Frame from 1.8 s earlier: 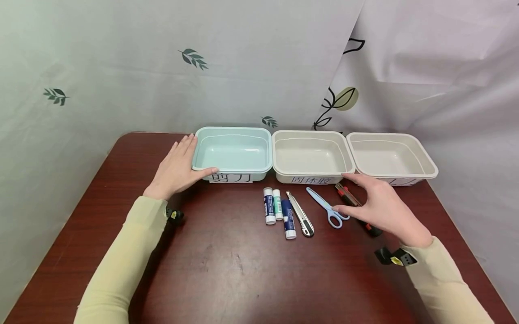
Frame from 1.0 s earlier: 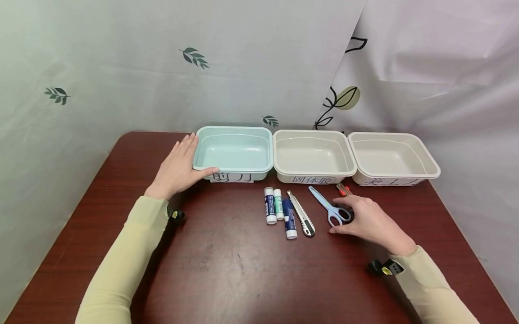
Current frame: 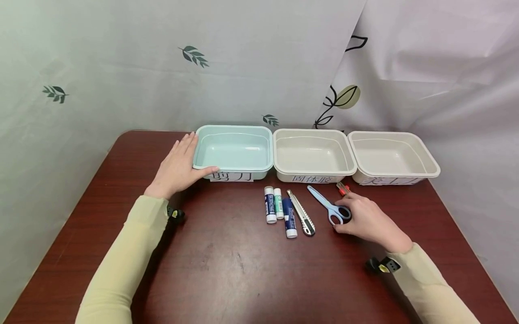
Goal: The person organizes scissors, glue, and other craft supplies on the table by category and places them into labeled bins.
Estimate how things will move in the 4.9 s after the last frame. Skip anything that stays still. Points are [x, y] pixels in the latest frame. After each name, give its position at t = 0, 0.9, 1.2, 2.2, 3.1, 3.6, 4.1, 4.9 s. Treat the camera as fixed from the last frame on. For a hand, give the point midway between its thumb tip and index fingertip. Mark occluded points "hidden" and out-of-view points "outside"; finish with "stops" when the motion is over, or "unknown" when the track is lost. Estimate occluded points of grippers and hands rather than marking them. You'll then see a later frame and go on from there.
light blue scissors: [328, 207] [328, 207] [327, 206] [311, 196] [291, 177] [279, 161] [263, 147] [244, 138]
right hand: [334, 217] [335, 219] [335, 219] [316, 210] [295, 192] [282, 176] [266, 160] [246, 147]

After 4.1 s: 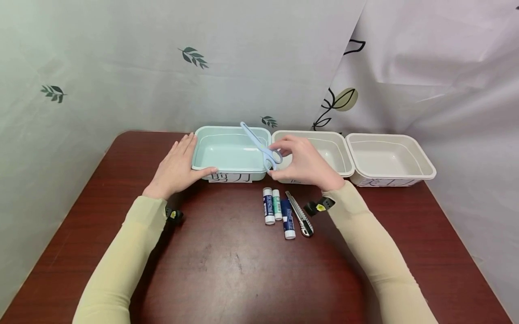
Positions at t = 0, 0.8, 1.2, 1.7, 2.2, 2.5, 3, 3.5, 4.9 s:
light blue scissors: [263, 148] [243, 139] [235, 156] stops
right hand: [265, 161] [245, 148] [243, 147] [249, 140] [256, 135] [261, 137] [267, 145] [272, 158] [285, 204]

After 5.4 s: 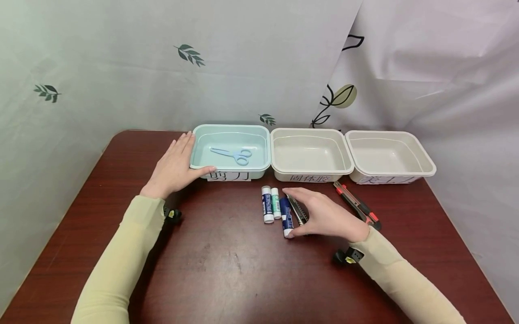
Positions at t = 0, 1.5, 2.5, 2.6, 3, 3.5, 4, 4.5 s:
dark blue glue stick: [286, 217] [288, 218] [294, 211] [294, 210] [295, 205] [295, 197] [298, 185] [298, 174]
right hand: [283, 214] [284, 220] [291, 212] [291, 211] [290, 206] [292, 197] [295, 187] [296, 176]

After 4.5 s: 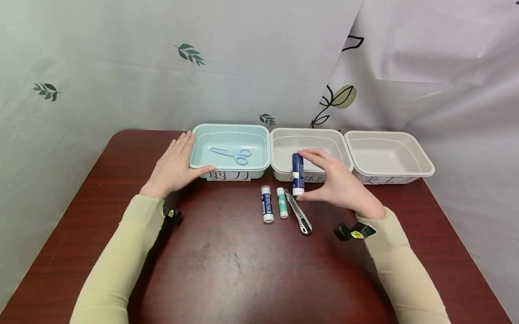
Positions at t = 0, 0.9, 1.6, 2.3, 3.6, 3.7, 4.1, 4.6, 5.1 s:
dark blue glue stick: [298, 174] [298, 148] [296, 135] [295, 140] [296, 158] stops
right hand: [295, 176] [296, 149] [294, 135] [292, 139] [300, 143] [300, 143] [301, 145] [298, 152] [294, 161]

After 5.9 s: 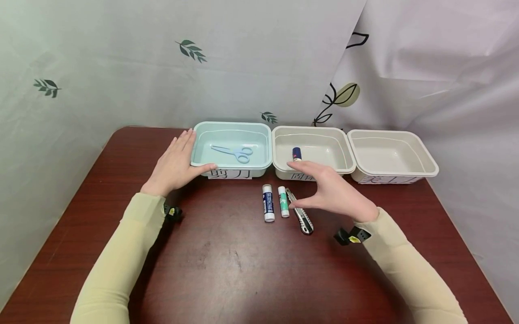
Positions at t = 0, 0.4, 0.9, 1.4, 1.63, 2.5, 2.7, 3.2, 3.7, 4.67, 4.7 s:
right hand: [287, 186] [283, 196] [281, 204] [280, 205] [279, 204] [277, 203] [276, 203] [277, 201] [277, 201] [281, 196] [281, 196]

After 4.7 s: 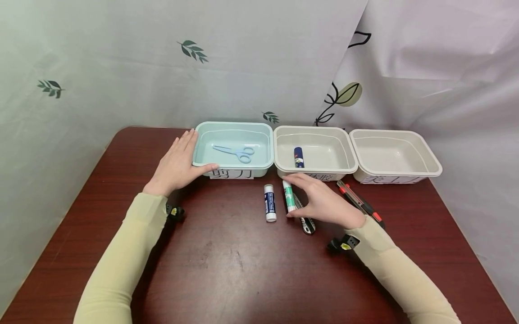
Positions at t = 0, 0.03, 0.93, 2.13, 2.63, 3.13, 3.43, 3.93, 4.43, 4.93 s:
green and white glue stick: [289, 196] [289, 196] [295, 188] [304, 179] [310, 177] [314, 174] [316, 173] [320, 169] [322, 165] [322, 159]
right hand: [282, 196] [283, 196] [288, 189] [298, 181] [304, 177] [307, 174] [310, 172] [314, 169] [317, 165] [318, 159]

